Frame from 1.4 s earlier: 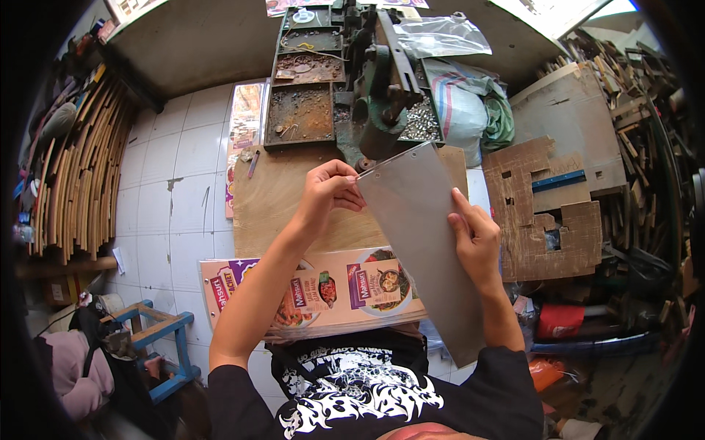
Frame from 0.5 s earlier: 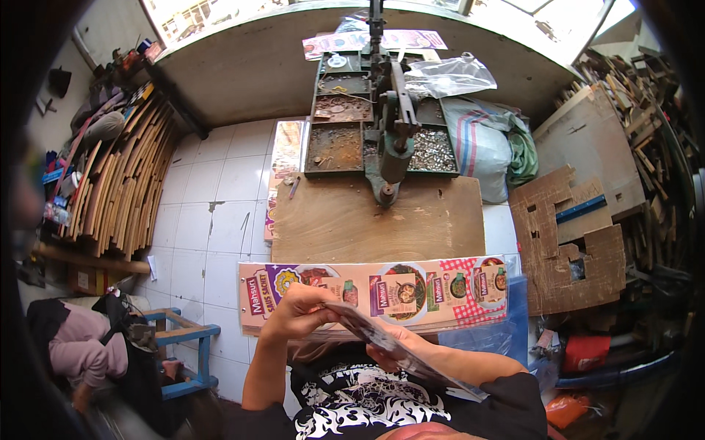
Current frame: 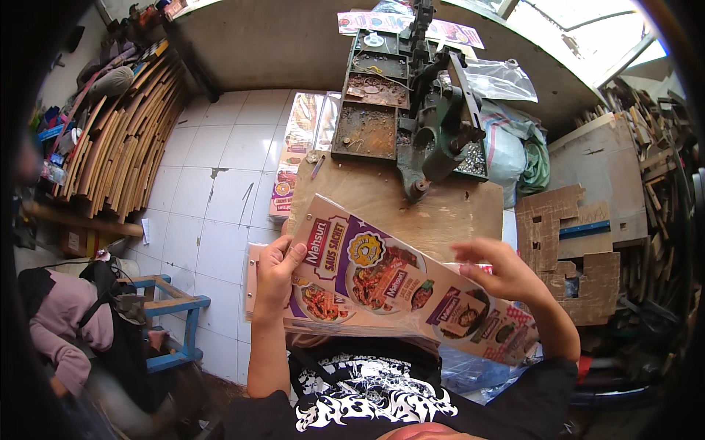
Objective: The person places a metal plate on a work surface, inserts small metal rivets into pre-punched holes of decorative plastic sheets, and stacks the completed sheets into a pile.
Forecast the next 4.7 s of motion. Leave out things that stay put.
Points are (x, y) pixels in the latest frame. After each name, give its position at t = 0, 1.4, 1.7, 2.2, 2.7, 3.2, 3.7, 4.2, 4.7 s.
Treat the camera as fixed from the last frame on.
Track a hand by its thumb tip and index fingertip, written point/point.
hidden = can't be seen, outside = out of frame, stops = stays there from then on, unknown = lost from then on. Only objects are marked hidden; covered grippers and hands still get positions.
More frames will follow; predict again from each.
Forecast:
Mahsuri printed display sheet with grey back: (413, 289) (406, 292) (406, 306) (399, 307) stops
small metal wire pin: hidden hidden (372, 246) (373, 255) (365, 260) (363, 261) (361, 263) (363, 265) (369, 257)
left hand: (303, 247)/(310, 240) (325, 273)/(331, 251) (342, 278)/(349, 238) (341, 281)/(352, 240) (345, 285)/(355, 242) (344, 288)/(356, 242) (346, 290)/(355, 245) stops
right hand: (462, 276)/(450, 258) (390, 232)/(387, 226) (385, 257)/(378, 243) (385, 263)/(378, 254) (387, 278)/(367, 261) (389, 282)/(366, 262) (381, 279)/(365, 263) (380, 279)/(368, 265) (383, 267)/(369, 258)

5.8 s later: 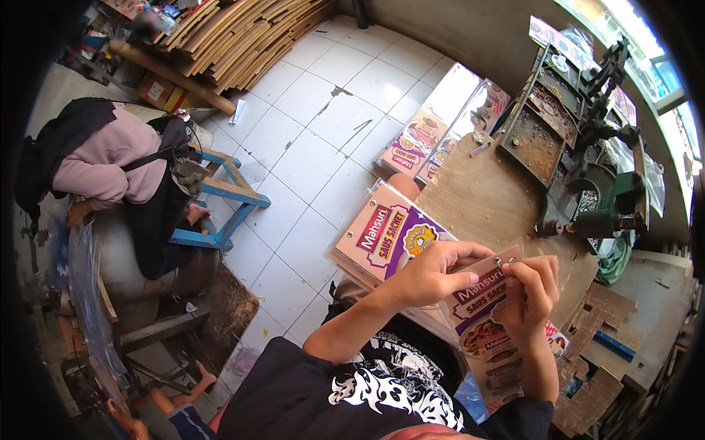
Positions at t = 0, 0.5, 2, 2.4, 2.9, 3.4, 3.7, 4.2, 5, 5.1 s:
Mahsuri printed display sheet with grey back: (487, 333) (482, 313) (485, 308) (480, 305) (485, 303) (475, 318) (475, 318) (474, 318) stops
small metal wire pin: (501, 265) (506, 264) (513, 255) (510, 253) (526, 252) (460, 265) (462, 268) (473, 274) (477, 272) (479, 268)
left hand: (478, 278)/(494, 254) (455, 231)/(459, 225) (446, 240)/(449, 231) (441, 239)/(442, 233) (446, 232)/(457, 215) (451, 259)/(467, 233) (451, 263)/(471, 235) (466, 272)/(476, 243) stops
right hand: (514, 272)/(512, 265) (512, 271)/(506, 267) (518, 264)/(512, 258) (513, 263)/(507, 257) (521, 259)/(523, 250) (476, 287)/(470, 262) (479, 289)/(470, 265) (484, 291)/(479, 267) stops

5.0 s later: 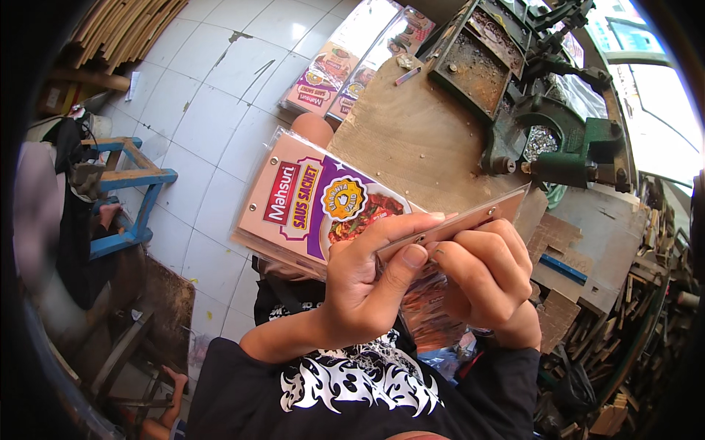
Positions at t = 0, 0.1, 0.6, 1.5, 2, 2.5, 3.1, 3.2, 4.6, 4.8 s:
Mahsuri printed display sheet with grey back: (433, 306) (432, 303) (425, 290) (456, 276) (438, 286) (424, 295) (392, 245) (394, 244) (418, 263) (425, 269)
stack of Mahsuri printed display sheets: (358, 220) (358, 220) (358, 220) (358, 220) (358, 220) (358, 220) (358, 220) (358, 220) (413, 266) (423, 272)
small metal wire pin: (428, 247) (431, 241) (444, 243) (506, 289) (474, 283) (463, 280) (415, 195) (444, 158) hidden hidden
left hand: (417, 254)/(428, 214) (415, 248)/(426, 212) (386, 222)/(400, 197) (206, 132)/(169, 90) (390, 242)/(395, 211) (325, 258)/(326, 252) (247, 211)/(242, 215) (247, 209)/(239, 212) (212, 235)/(239, 201) (180, 231)/(187, 200)
right hand: (442, 267)/(442, 243) (439, 265)/(438, 240) (426, 253)/(429, 236) (499, 300)/(499, 294) (471, 295)/(471, 289) (465, 290)/(465, 284) (423, 206)/(422, 195) (440, 174)/(440, 164) (349, 234)/(371, 182) (489, 277)/(515, 260)

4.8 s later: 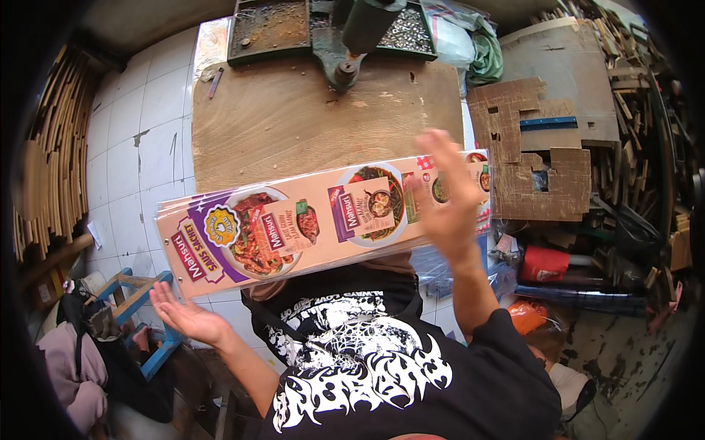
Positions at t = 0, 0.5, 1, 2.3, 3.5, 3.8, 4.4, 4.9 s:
Mahsuri printed display sheet with grey back: (325, 220) (351, 211) (359, 215) (321, 227) hidden hidden hidden hidden
stack of Mahsuri printed display sheets: (325, 223) (354, 216) (353, 218) (320, 225) (288, 183) (288, 152) (276, 162) (275, 158)
left hand: (157, 311)/(155, 287) (171, 269)/(154, 249) (417, 209)/(421, 163) (178, 230)/(180, 225) (152, 228)/(142, 199) (164, 206)/(148, 182) (120, 219)/(126, 178) (119, 192)/(125, 177)
right hand: (408, 183)/(420, 146) (488, 199)/(491, 182) (489, 240)/(470, 214) (495, 181)/(482, 176) (558, 159)/(527, 146) (547, 156)/(520, 140) (546, 155)/(524, 132) (542, 144)/(525, 129)

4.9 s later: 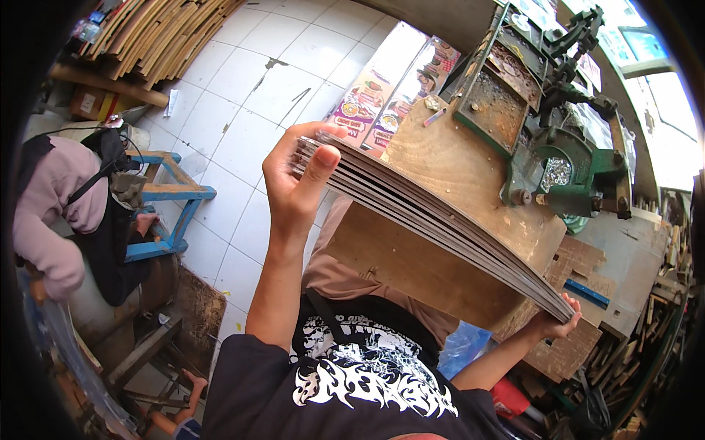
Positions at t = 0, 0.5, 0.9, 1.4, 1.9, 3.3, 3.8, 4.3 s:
left hand: (340, 150)/(334, 131) (336, 133)/(338, 127) (328, 139)/(326, 125) (318, 134)/(339, 118) (303, 135)/(333, 112) (263, 133)/(350, 109) (281, 140)/(350, 123) (295, 126)/(346, 136)

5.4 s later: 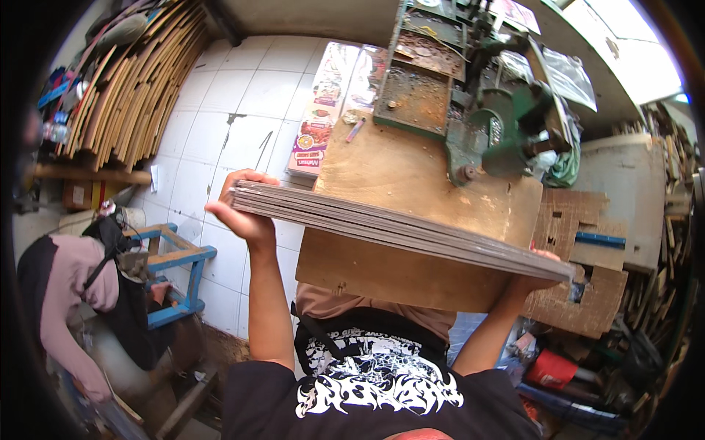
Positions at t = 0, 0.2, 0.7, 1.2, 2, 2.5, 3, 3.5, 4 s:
stack of Mahsuri printed display sheets: (402, 231) (404, 232) (389, 355) (399, 342) (446, 342) (469, 329) (527, 316) (558, 300) (547, 290)
left hand: (200, 212)/(255, 176) (210, 214)/(256, 182) (200, 352)/(242, 309) (191, 294)/(232, 266) (449, 305)/(413, 281) (520, 304)/(516, 274) (607, 242)/(581, 247) (544, 307)/(544, 295) (544, 349)/(535, 292)
right hand: (559, 265)/(545, 256) (557, 263)/(545, 252) (538, 346)/(534, 332) (539, 363)/(538, 346) (502, 391)/(495, 379) (482, 386)/(474, 373) (463, 407)/(462, 385) (494, 381)/(498, 364) (493, 395)/(501, 368)

